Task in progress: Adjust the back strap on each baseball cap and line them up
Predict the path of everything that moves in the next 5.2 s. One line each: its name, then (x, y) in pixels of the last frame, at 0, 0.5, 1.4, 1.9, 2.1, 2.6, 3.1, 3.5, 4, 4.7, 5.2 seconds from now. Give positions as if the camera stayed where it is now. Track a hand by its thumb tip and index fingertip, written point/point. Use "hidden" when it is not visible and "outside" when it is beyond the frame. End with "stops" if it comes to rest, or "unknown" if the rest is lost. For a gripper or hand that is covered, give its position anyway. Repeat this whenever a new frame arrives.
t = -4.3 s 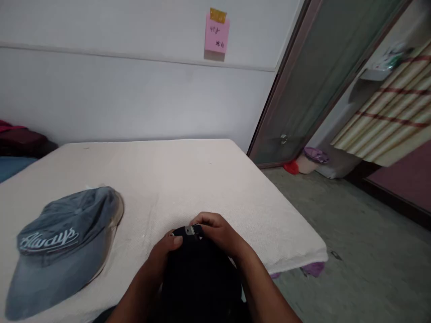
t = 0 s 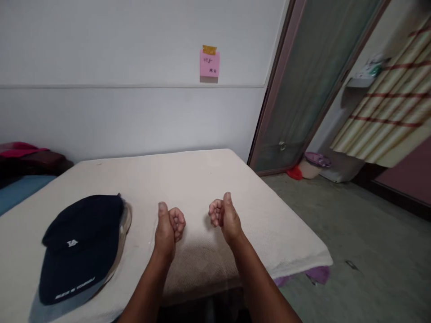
navy baseball cap: (81, 246) (81, 246) (81, 246) (81, 246) (81, 246) (81, 246) (83, 242) (86, 242) (104, 237) (168, 253) (169, 252)
left hand: (164, 202)/(182, 221) (152, 210)/(172, 233) (164, 223)/(163, 228) (133, 237)/(131, 237) (119, 240)/(124, 237) (104, 237)/(103, 233) (67, 260)/(46, 262) (79, 258)/(44, 258) (89, 248)/(86, 244) (150, 267)/(156, 245) (147, 240)/(152, 235)
right hand: (228, 192)/(211, 212) (232, 193)/(211, 215) (193, 228)/(195, 236) (178, 237)/(183, 245) (175, 241)/(177, 246) (168, 248)/(169, 252) (169, 250)/(172, 254) (167, 252)/(169, 257) (159, 247)/(164, 254) (188, 213)/(184, 217) (191, 236)/(186, 226)

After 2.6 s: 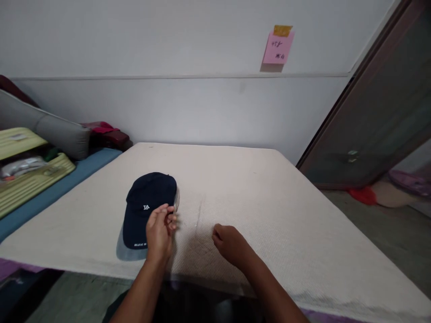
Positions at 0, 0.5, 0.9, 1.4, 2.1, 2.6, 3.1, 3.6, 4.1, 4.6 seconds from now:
navy baseball cap: (148, 205) (149, 209) (151, 209) (169, 210) (224, 242) (226, 241) (233, 265) (231, 257) (235, 261) (251, 284)
left hand: (168, 209)/(167, 205) (140, 219)/(126, 216) (147, 220)/(124, 213) (160, 216)/(156, 211) (211, 250)/(214, 231) (204, 223)/(207, 220) (207, 250)/(211, 233) (217, 225)/(216, 225) (209, 218)/(212, 217) (239, 236)/(242, 230)
right hand: (218, 237)/(220, 241) (218, 238)/(222, 244) (216, 240)/(218, 245) (211, 233)/(215, 241) (248, 209)/(241, 211) (257, 235)/(249, 223) (262, 235)/(246, 238) (263, 232)/(257, 220) (263, 236)/(263, 231) (269, 231)/(263, 230)

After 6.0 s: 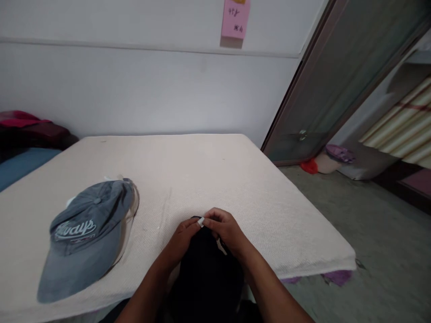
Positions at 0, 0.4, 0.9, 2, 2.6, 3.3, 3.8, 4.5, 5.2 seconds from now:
navy baseball cap: (206, 277) (185, 274) (196, 257) (212, 266) (211, 269) (212, 270) stops
left hand: (202, 223)/(209, 227) (173, 213)/(178, 213) (190, 212)/(193, 216) (208, 222)/(212, 222) (207, 221)/(210, 220) (208, 224)/(211, 222) (207, 224)/(209, 223) (211, 221)/(214, 224) (209, 223)/(213, 227)
right hand: (203, 220)/(205, 222) (193, 201)/(193, 194) (204, 209)/(199, 207) (221, 216)/(226, 221) (219, 220)/(223, 226) (219, 220)/(224, 229) (219, 223)/(225, 231) (220, 219)/(223, 225) (218, 222)/(220, 227)

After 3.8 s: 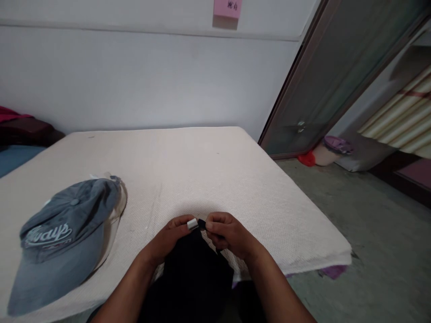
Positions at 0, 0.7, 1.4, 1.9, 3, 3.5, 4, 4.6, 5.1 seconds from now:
navy baseball cap: (197, 278) (197, 278) (196, 279) (196, 282) (196, 286) (195, 287) (193, 285) stops
left hand: (195, 225)/(198, 224) (198, 222)/(202, 225) (196, 224)/(201, 228) (198, 226)/(201, 230) (201, 236)/(203, 239) (199, 232)/(202, 237) (199, 233)/(203, 234) stops

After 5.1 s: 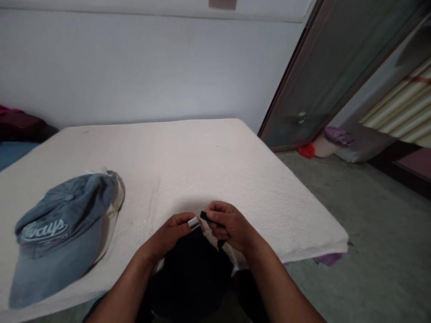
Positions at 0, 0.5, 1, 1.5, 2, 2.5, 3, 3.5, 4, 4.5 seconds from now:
left hand: (196, 224)/(201, 223) (197, 224)/(201, 224) (197, 224)/(201, 224) (198, 223)/(203, 224) (201, 225)/(204, 227) (202, 225)/(202, 233) (202, 225)/(205, 230) (201, 229)/(207, 224) (201, 231)/(208, 226) (202, 230)/(210, 227)
right hand: (205, 213)/(211, 217) (204, 216)/(209, 220) (203, 217)/(209, 222) (204, 214)/(210, 220) (205, 219)/(209, 225) (207, 224)/(208, 224) (206, 226)/(203, 222) (205, 221)/(202, 220) stops

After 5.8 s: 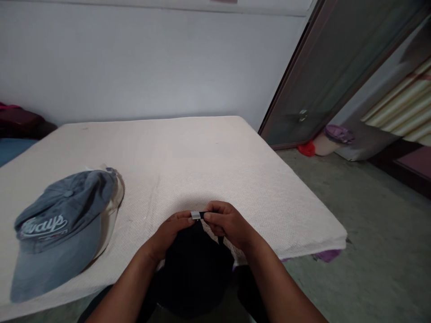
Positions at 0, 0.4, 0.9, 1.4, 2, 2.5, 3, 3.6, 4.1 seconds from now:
navy baseball cap: (196, 267) (196, 267) (196, 269) (194, 266) (199, 267) (199, 270) (199, 270) (201, 270) (194, 254)
left hand: (196, 221)/(201, 218) (196, 220)/(199, 222) (200, 226)/(206, 223) (191, 218)/(194, 223) (197, 225)/(199, 224) (202, 233)/(209, 226) (199, 233)/(203, 228) (201, 225)/(210, 228) (173, 200)/(177, 208)
right hand: (205, 215)/(209, 219) (206, 211)/(204, 215) (205, 216)/(203, 211) (206, 214)/(207, 223) (205, 218)/(211, 223) (201, 224)/(200, 219) (205, 224)/(204, 222) (202, 226)/(202, 224) (206, 220)/(205, 224)

